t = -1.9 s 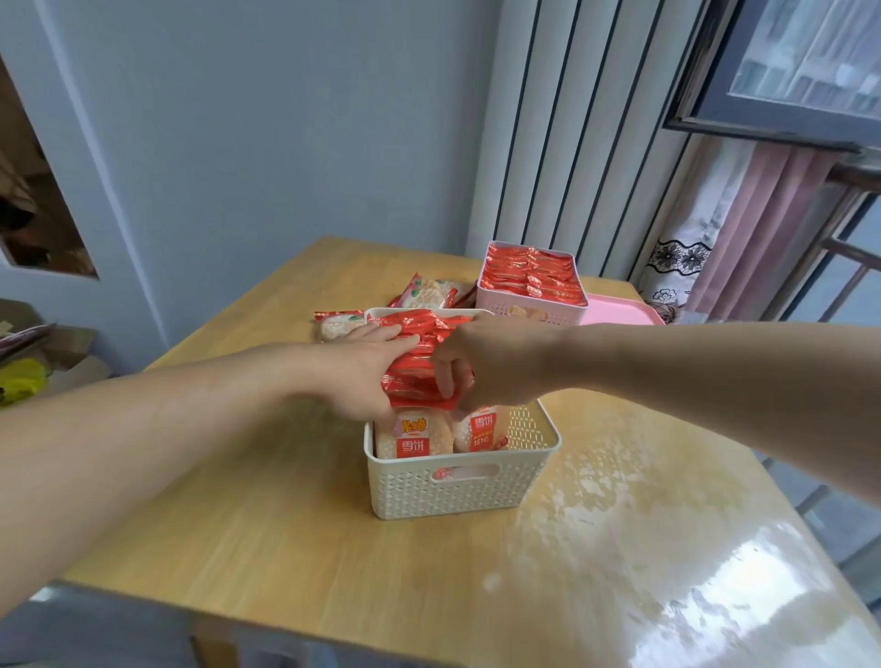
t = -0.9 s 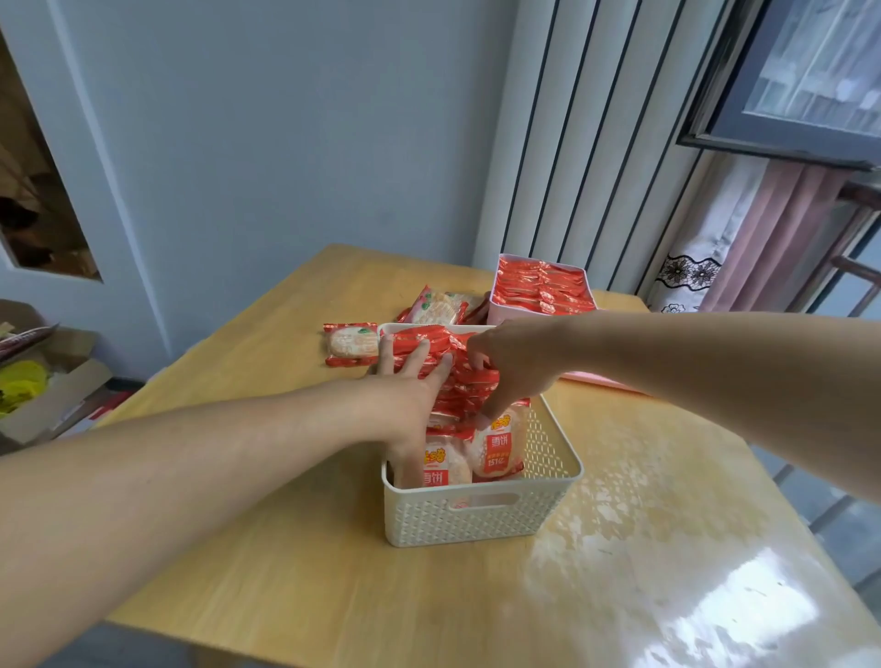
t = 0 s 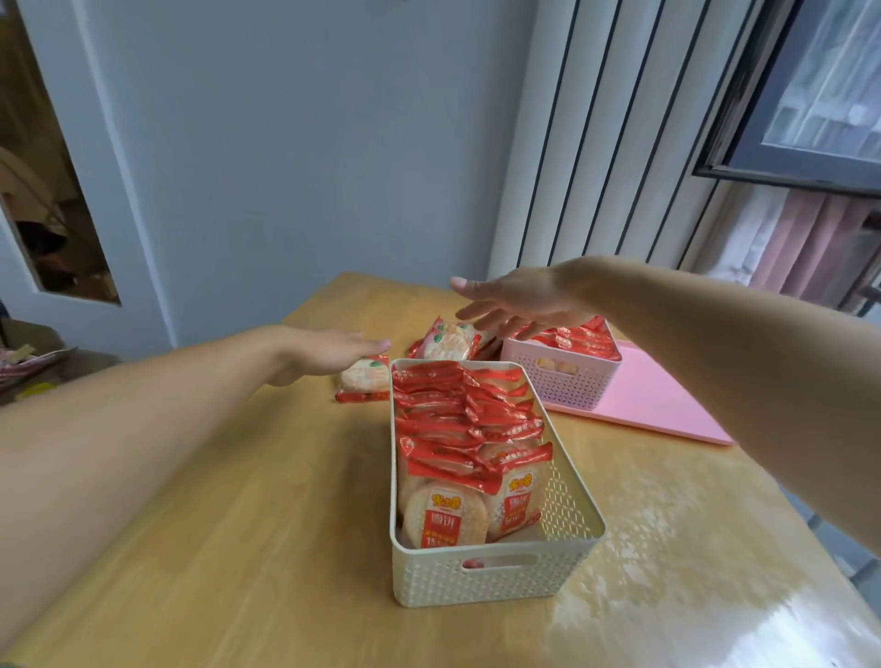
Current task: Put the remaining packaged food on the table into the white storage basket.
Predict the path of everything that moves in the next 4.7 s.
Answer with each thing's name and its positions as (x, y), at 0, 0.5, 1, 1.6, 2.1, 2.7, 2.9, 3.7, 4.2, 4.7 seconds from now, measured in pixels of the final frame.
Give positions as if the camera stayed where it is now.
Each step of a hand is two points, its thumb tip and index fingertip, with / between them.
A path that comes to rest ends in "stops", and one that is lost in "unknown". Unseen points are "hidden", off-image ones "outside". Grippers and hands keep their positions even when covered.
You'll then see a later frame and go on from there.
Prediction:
red-edged rice cracker packet: (365, 379) (364, 372) (371, 359) (399, 290) (418, 408) (394, 365) (410, 343) stops
red-edged rice cracker packet: (446, 342) (445, 348) (426, 348) (465, 275) (499, 384) (467, 397) (467, 397) (467, 386) (465, 373) (456, 334)
red-edged rice cracker packet: hidden hidden hidden (431, 257) (458, 362) (415, 322) (428, 313) stops
red-edged rice cracker packet: hidden hidden hidden (483, 295) (519, 403) (464, 343) (471, 334) (458, 326) stops
red-edged rice cracker packet: hidden hidden hidden hidden hidden (466, 359) (467, 350) (457, 344) stops
left hand: (394, 342)/(365, 334) (381, 381)/(360, 342) (388, 377)/(373, 360) (405, 289)/(396, 284) (450, 352)/(393, 355) (426, 345)/(338, 314) (419, 308)/(352, 311) (446, 375)/(429, 301) (445, 405)/(441, 314) (444, 304)/(458, 319)
right hand: (452, 282)/(458, 315) (431, 334)/(442, 305) (413, 358)/(433, 344) (451, 286)/(458, 258) (491, 342)/(495, 347) (423, 316)/(453, 340) (443, 311)/(473, 332) (451, 404)/(471, 375) (466, 374)/(466, 340) (479, 356)/(494, 336)

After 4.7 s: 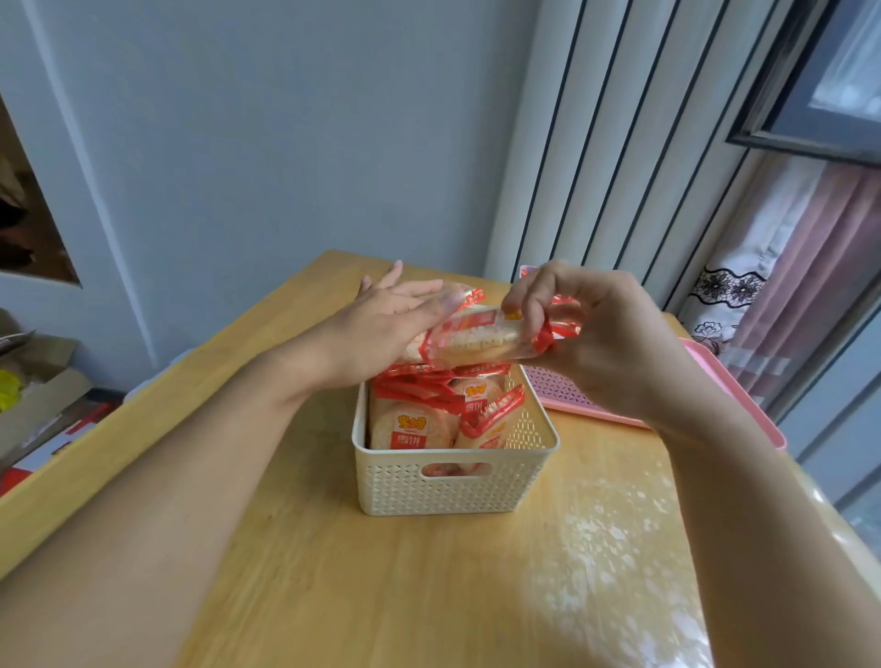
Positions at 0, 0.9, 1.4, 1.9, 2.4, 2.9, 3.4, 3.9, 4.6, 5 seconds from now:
red-edged rice cracker packet: (404, 344) (392, 341) (397, 342) (449, 318) (519, 367) (487, 396) (484, 422) (476, 418) (485, 415) (485, 415)
red-edged rice cracker packet: (482, 337) (430, 401) (412, 435) stops
red-edged rice cracker packet: (461, 296) (461, 296) (461, 296) (461, 296) (461, 296) (461, 296) (461, 296) (461, 296) (432, 297) (431, 261)
left hand: (455, 291)/(471, 310) (402, 317)/(394, 300) (390, 327)/(362, 336) (461, 261)/(445, 295) (485, 349)/(472, 336) (437, 442)/(463, 326) (401, 446)/(450, 307) (398, 444)/(444, 303) (448, 347)/(438, 332) (433, 330)/(429, 281)
right hand: (502, 361)/(527, 337) (449, 389)/(462, 355) (429, 409)/(424, 394) (456, 351)/(465, 293) (512, 335)/(508, 313) (494, 383)/(512, 356) (481, 437)/(463, 376) (482, 401)/(500, 360) (488, 343)/(486, 315) (502, 317)/(503, 310)

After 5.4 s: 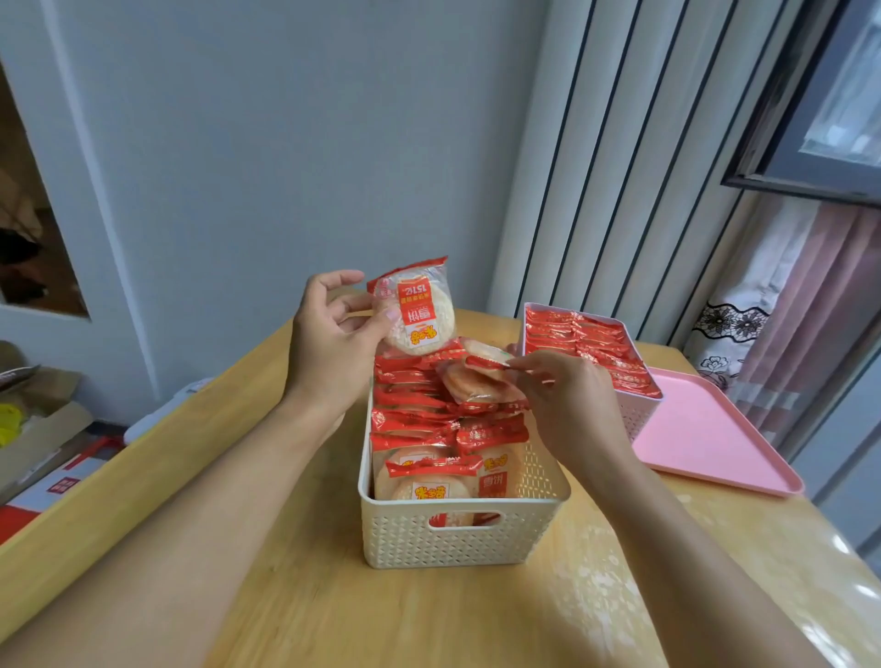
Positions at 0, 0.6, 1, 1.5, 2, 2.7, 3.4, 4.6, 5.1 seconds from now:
red-edged rice cracker packet: (414, 309) (451, 344) (445, 371) (432, 349) (424, 341) (473, 352) (489, 458) (492, 473) (491, 473)
red-edged rice cracker packet: (491, 358) (518, 338) (533, 358) (518, 408) (500, 452) (494, 472) hidden hidden hidden
left hand: (393, 311)/(364, 283) (433, 329)/(437, 306) (433, 344)/(427, 327) (419, 364)/(423, 341) (413, 343)/(429, 333) (471, 378)/(455, 346) (431, 489)/(471, 387) (458, 466)/(454, 358) (434, 499)/(436, 349)
right hand: (514, 368)/(507, 358) (563, 333)/(553, 333) (534, 351)/(551, 335) (531, 413)/(527, 383) (508, 450)/(501, 407) (512, 370)/(533, 323) (500, 446)/(500, 417) (495, 481)/(496, 443) (506, 454)/(490, 424)

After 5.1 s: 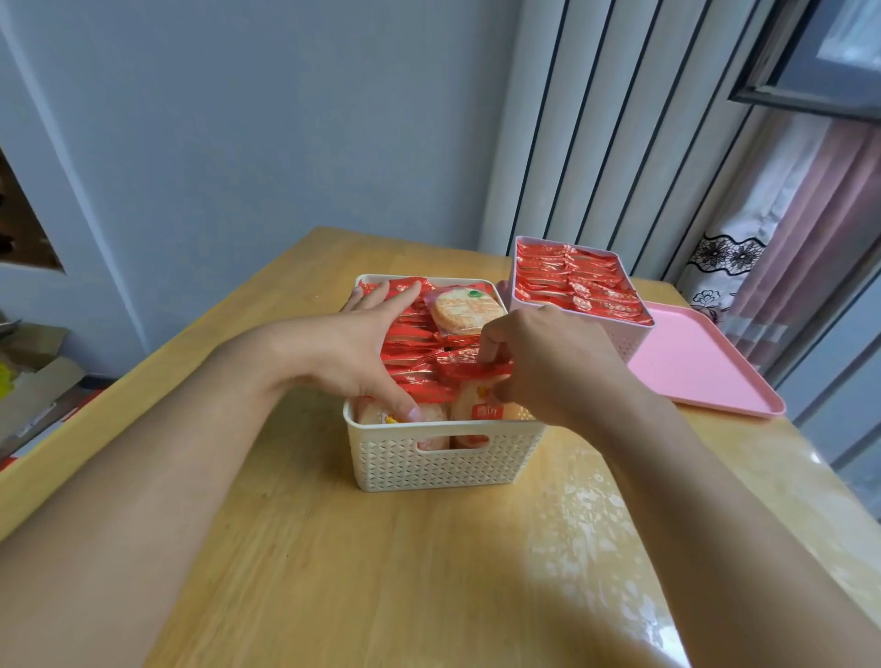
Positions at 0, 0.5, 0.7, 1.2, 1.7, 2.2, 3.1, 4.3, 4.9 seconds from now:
white perforated storage basket: (439, 406) (439, 406) (439, 406) (439, 406) (439, 406) (439, 406) (439, 406) (308, 399) (290, 401)
red-edged rice cracker packet: (467, 309) (464, 311) (463, 305) (477, 272) (495, 374) (489, 398) hidden hidden hidden
left hand: (422, 426)/(421, 279) (439, 430)/(440, 287) (459, 336)/(430, 268) (439, 302)/(440, 275) (431, 282)/(443, 281) (430, 335)/(419, 302) (421, 332)/(418, 335) (214, 323)/(225, 336) (359, 392)/(339, 290)
right hand: (494, 382)/(478, 353) (490, 337)/(473, 297) (488, 316)/(479, 298) (498, 284)/(509, 249) (489, 353)/(491, 323) (468, 400)/(467, 354) (435, 303)/(437, 302) (419, 350)/(417, 307) (438, 321)/(431, 317)

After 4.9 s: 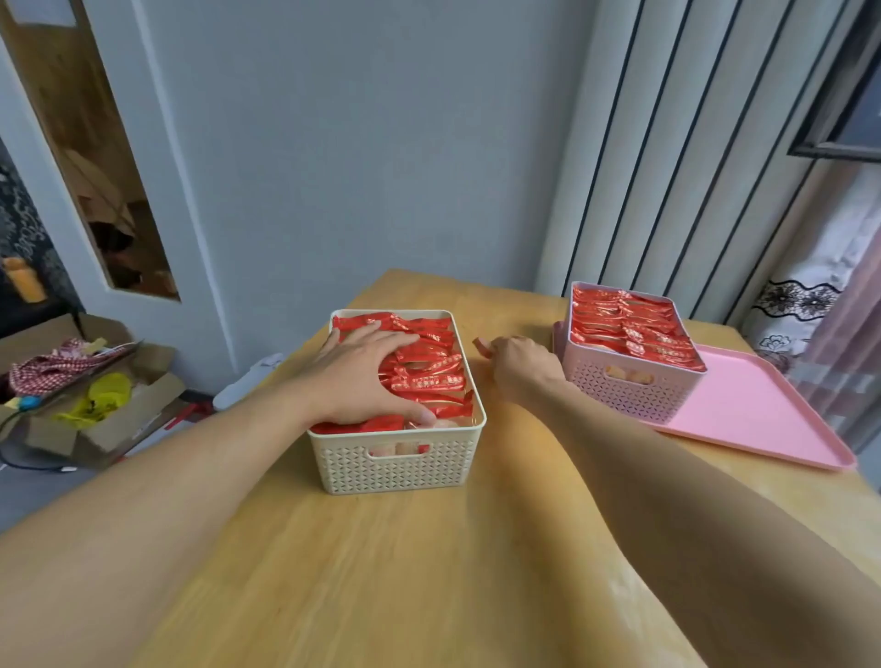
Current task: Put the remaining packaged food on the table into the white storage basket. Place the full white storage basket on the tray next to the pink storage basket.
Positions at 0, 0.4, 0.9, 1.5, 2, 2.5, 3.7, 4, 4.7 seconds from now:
white perforated storage basket: (398, 413) (398, 413) (398, 413) (398, 413) (398, 413) (398, 413) (477, 347) (493, 338) (867, 343)
red-edged rice cracker packet: (486, 350) (506, 334) (494, 382) (462, 412) (468, 416) hidden hidden hidden hidden
left hand: (437, 418)/(420, 332) (436, 404)/(389, 315) (463, 398)/(428, 332) (419, 326)/(418, 333) (408, 337)/(409, 325) (404, 339)/(402, 350) (399, 342)/(414, 331) (393, 323)/(415, 341) (601, 407)/(585, 337)
right hand: (499, 359)/(493, 355) (521, 332)/(528, 302) (495, 377)/(485, 342) (458, 410)/(440, 399) (457, 411)/(448, 407) (450, 351)/(448, 353) (554, 365)/(541, 376) (553, 371)/(541, 384) outside

